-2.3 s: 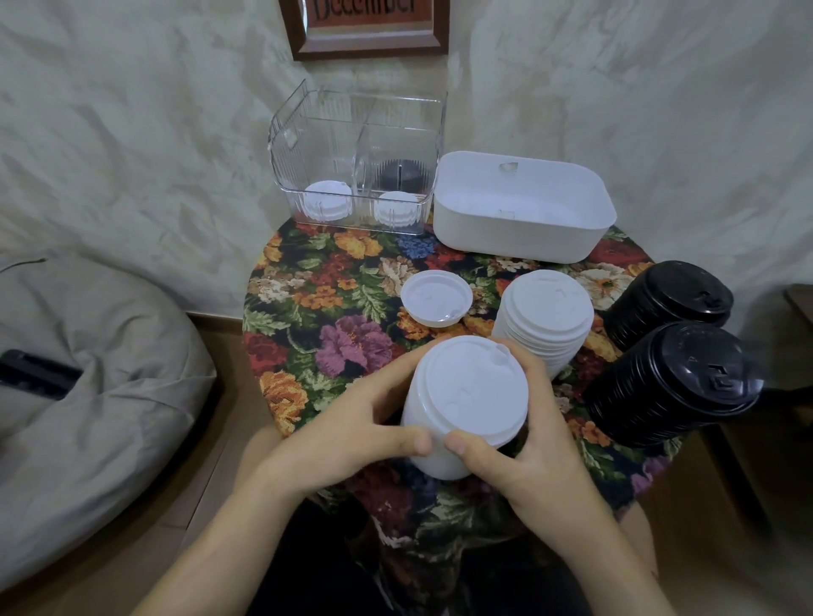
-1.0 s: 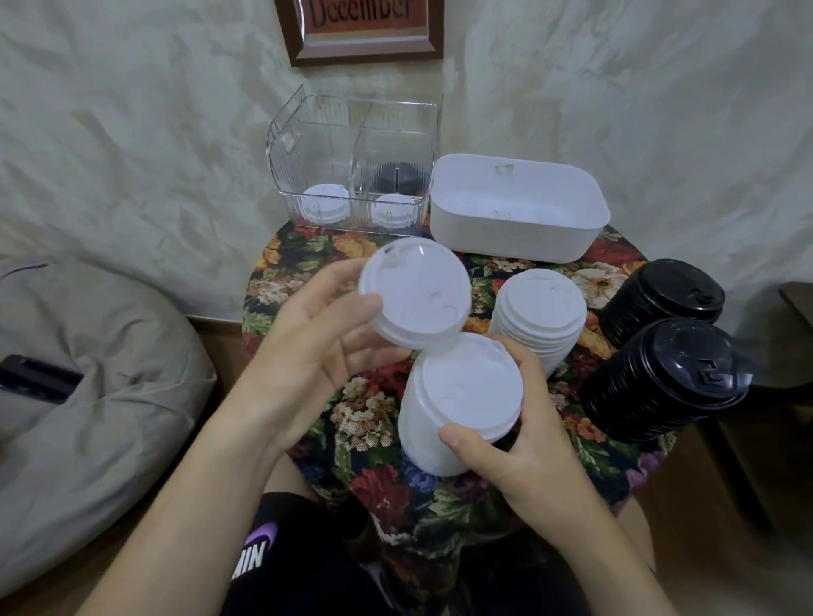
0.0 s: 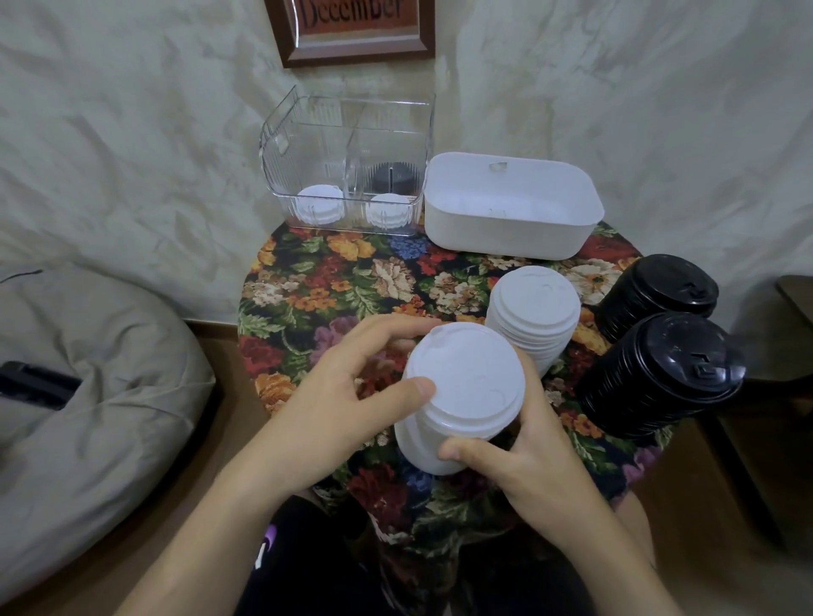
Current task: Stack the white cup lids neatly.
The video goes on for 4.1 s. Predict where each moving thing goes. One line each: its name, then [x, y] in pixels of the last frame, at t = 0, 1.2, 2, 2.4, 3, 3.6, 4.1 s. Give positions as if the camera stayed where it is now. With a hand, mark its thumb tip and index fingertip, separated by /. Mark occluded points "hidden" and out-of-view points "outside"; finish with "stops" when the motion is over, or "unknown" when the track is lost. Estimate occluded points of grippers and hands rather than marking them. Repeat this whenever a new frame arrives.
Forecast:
left hand: [432, 380]/[443, 329] [446, 433]/[449, 332] [442, 440]/[451, 337] [450, 441]/[451, 336] [439, 385]/[457, 337] [415, 368]/[436, 329] [431, 371]/[435, 322]
right hand: [436, 448]/[472, 335] [448, 422]/[467, 321] [442, 427]/[454, 320] [442, 426]/[454, 330] [434, 423]/[462, 330] [479, 384]/[474, 317] [487, 377]/[469, 321]

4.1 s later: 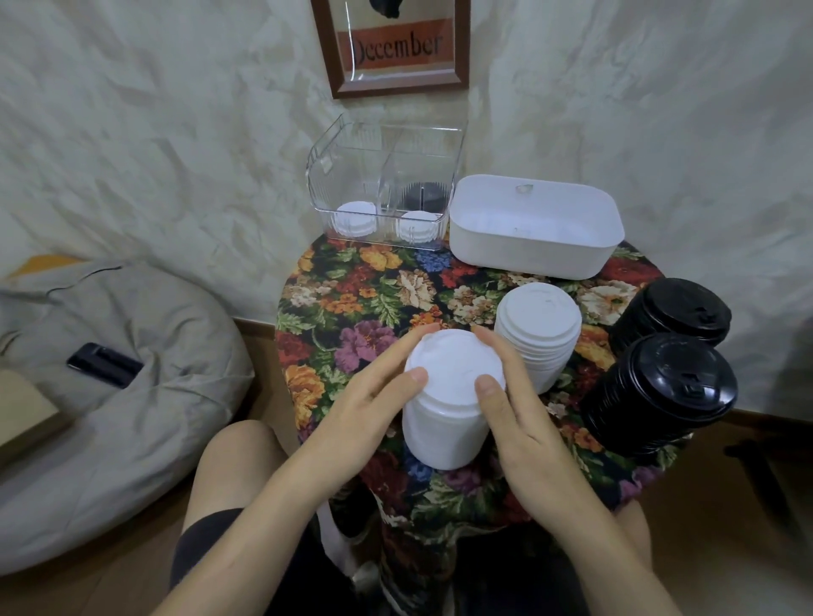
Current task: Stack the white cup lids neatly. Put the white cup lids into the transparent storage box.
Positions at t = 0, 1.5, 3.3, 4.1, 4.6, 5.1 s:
single white cup lid: [455, 368] [408, 364] [335, 152] [334, 150] [345, 163] [350, 183]
stack of large white cup lids: [451, 398] [410, 385] [340, 182] [340, 178] [351, 189] [355, 207]
left hand: [431, 368]/[441, 327] [377, 369]/[395, 349] [323, 107]/[329, 138] [335, 119]/[332, 136] [347, 138]/[346, 151] [348, 168]/[348, 184]
right hand: [480, 377]/[471, 328] [431, 340]/[413, 354] [339, 106]/[352, 133] [334, 108]/[333, 137] [346, 132]/[337, 151] [356, 158]/[351, 158]

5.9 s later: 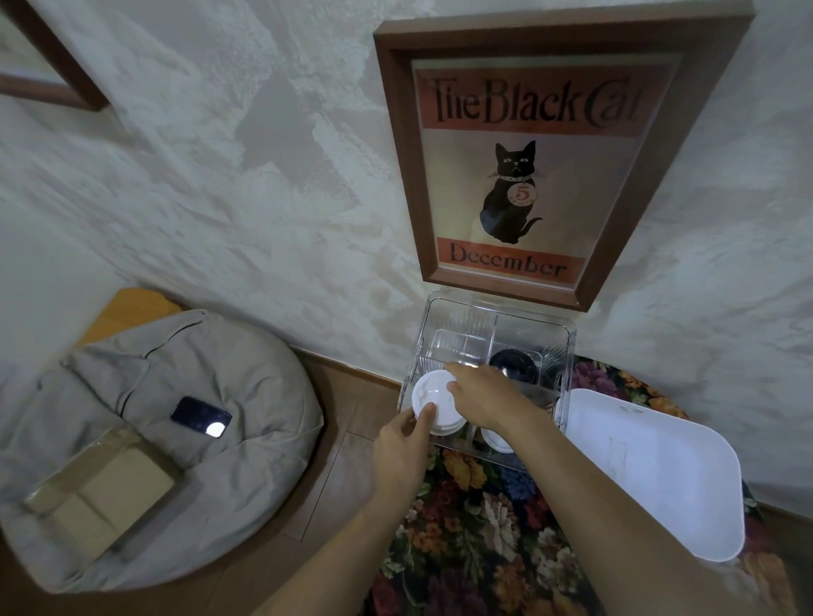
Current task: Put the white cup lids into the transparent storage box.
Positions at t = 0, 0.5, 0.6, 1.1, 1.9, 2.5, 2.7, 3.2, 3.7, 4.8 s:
stack of small white cup lids: outside outside outside outside outside outside outside outside outside [570, 598]
left hand: [431, 400]/[434, 432] [431, 395]/[431, 429] [433, 395]/[435, 430] [431, 401]/[418, 401] [439, 409]/[417, 365] [480, 471]/[475, 412] [527, 527]/[518, 455] outside/[597, 570] outside outside/[576, 602]
right hand: [453, 380]/[448, 365] [449, 384]/[451, 357] [446, 401]/[457, 357] [453, 417]/[458, 371] [453, 418]/[451, 370] [519, 487]/[526, 431] [562, 539]/[573, 481] outside outside outside/[597, 599]

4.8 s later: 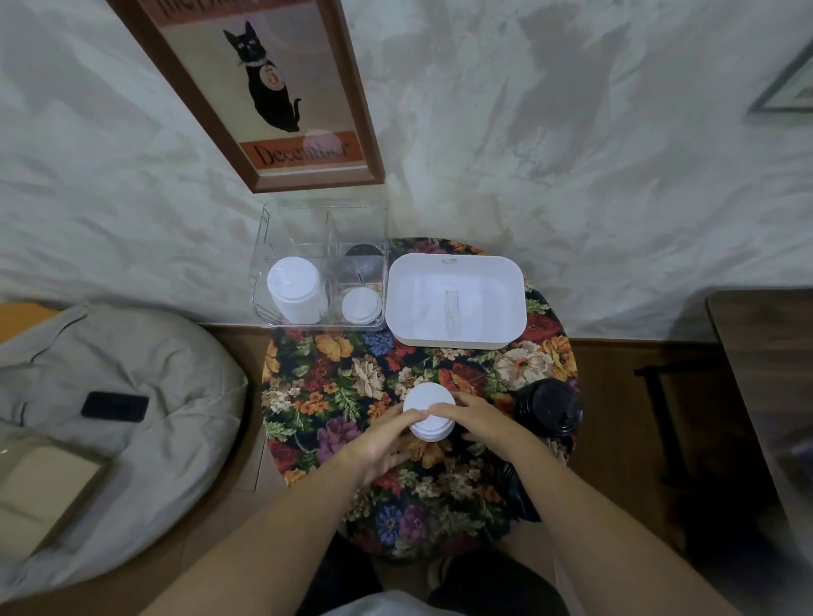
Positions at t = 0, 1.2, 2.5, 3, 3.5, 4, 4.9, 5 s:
stack of small white cup lids: [429, 411] [346, 284] [356, 294] stops
left hand: [428, 409]/[419, 402] [330, 275]/[340, 274] [346, 286]/[350, 289] [343, 296]/[351, 307] [337, 293]/[336, 294] [341, 292]/[333, 264] [349, 304]/[345, 282] [367, 311]/[360, 278]
right hand: [427, 403]/[435, 395] [330, 264]/[332, 257] [346, 273]/[347, 262] [361, 277]/[359, 274] [369, 275]/[354, 266] [361, 290]/[362, 269] [375, 297]/[386, 268] [394, 304]/[405, 274]

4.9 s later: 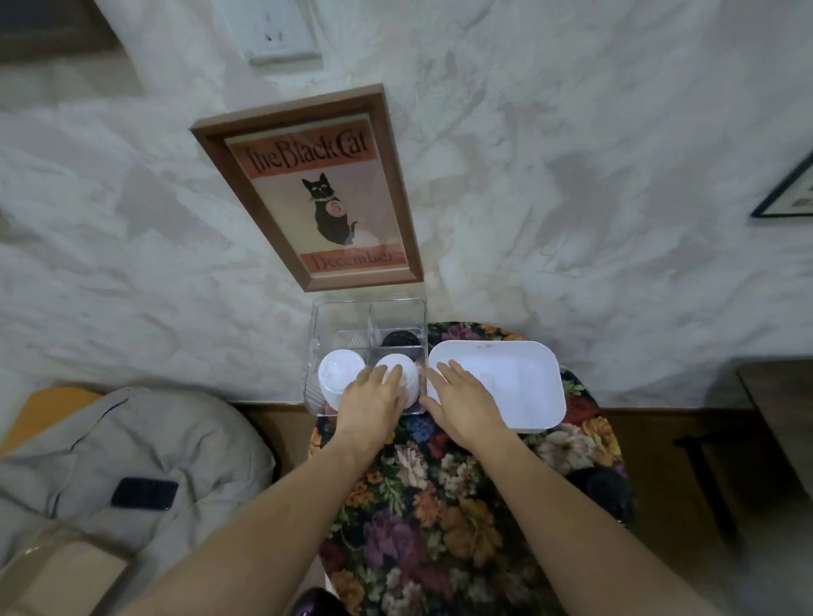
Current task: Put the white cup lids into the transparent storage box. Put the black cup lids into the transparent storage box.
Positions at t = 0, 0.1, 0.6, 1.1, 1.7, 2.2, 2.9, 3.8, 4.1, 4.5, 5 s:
stack of small black cup lids: [602, 492] [602, 492] [602, 492] [605, 498] [599, 497] [556, 486] [400, 334] [391, 309] [393, 317] [397, 322] [400, 326]
left hand: [398, 396]/[392, 375] [416, 404]/[408, 371] [575, 453]/[549, 401] [611, 502]/[587, 455] [607, 506]/[568, 469] [557, 483]/[539, 473] [393, 327]/[383, 325] [381, 305]/[389, 303] [380, 313]/[388, 311] [389, 314]/[390, 319] [388, 320]/[386, 322]
right hand: [424, 391]/[431, 361] [444, 398]/[450, 366] [592, 448]/[591, 409] [620, 509]/[618, 464] [615, 492]/[616, 488] [565, 473]/[568, 473] [403, 320]/[411, 325] [391, 293]/[391, 298] [392, 303]/[397, 301] [398, 310]/[401, 313] [410, 311]/[410, 306]

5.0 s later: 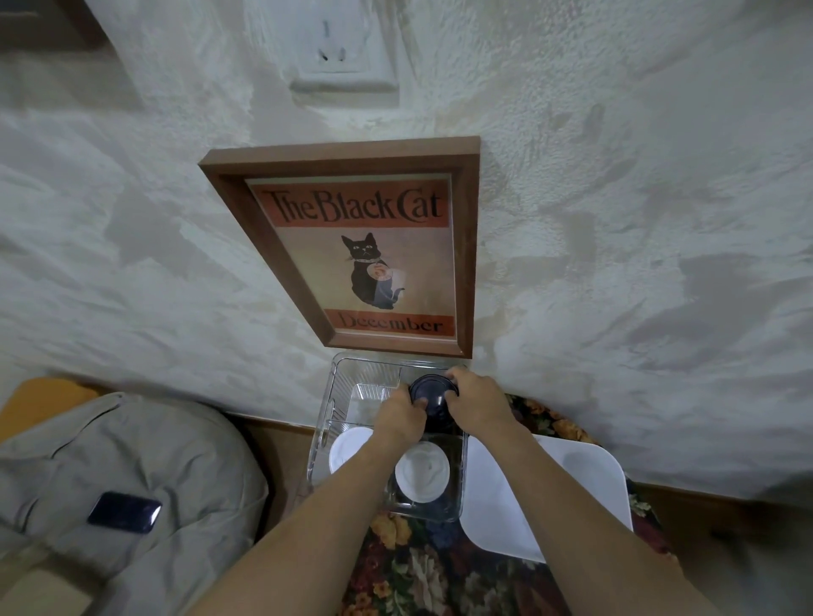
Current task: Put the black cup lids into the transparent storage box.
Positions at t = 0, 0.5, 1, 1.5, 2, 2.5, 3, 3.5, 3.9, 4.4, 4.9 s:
left hand: [421, 397]/[416, 394] [422, 403]/[421, 381] [408, 410]/[416, 389] [421, 404]/[421, 385] [421, 405]/[417, 383] [425, 412]/[415, 379] [478, 507]/[453, 448] outside outside outside outside
right hand: [448, 390]/[449, 380] [445, 398]/[443, 380] [442, 405]/[436, 375] [441, 410]/[436, 384] [440, 414]/[437, 386] [439, 423]/[444, 392] [505, 513]/[511, 459] outside outside outside outside

